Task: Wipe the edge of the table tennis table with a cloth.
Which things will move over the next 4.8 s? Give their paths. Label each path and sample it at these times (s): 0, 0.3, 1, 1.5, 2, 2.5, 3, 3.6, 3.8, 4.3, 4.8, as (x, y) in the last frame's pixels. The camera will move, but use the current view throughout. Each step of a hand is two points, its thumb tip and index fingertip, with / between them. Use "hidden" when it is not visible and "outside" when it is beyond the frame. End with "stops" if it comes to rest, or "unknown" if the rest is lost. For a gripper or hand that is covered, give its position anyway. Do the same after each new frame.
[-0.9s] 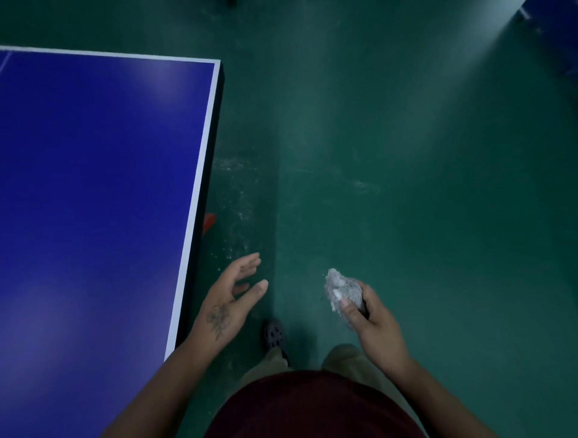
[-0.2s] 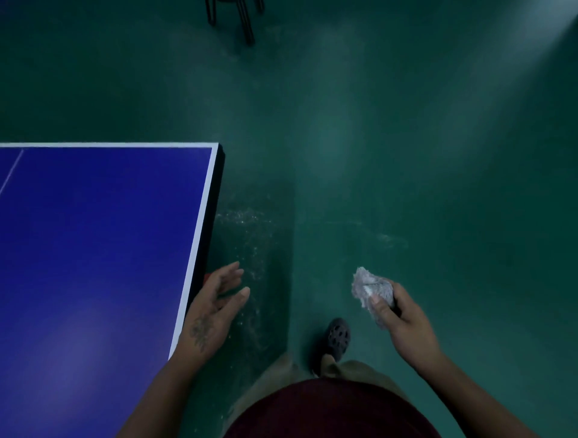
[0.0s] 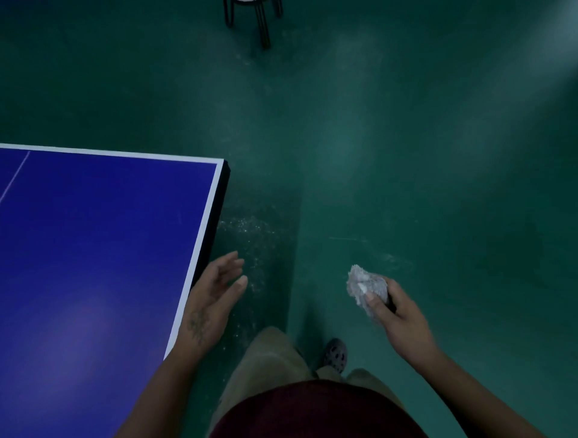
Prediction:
crumpled grey cloth: (367, 285) (339, 208) (336, 87) (343, 5) outside outside outside outside outside outside outside
left hand: (243, 283)/(239, 256) (235, 209)/(232, 192) (246, 85)/(247, 75) (278, 19)/(275, 9) outside outside outside outside outside outside outside
right hand: (368, 295)/(365, 280) (340, 212)/(338, 205) (336, 92)/(335, 85) (344, 10)/(342, 4) outside outside outside outside outside outside outside

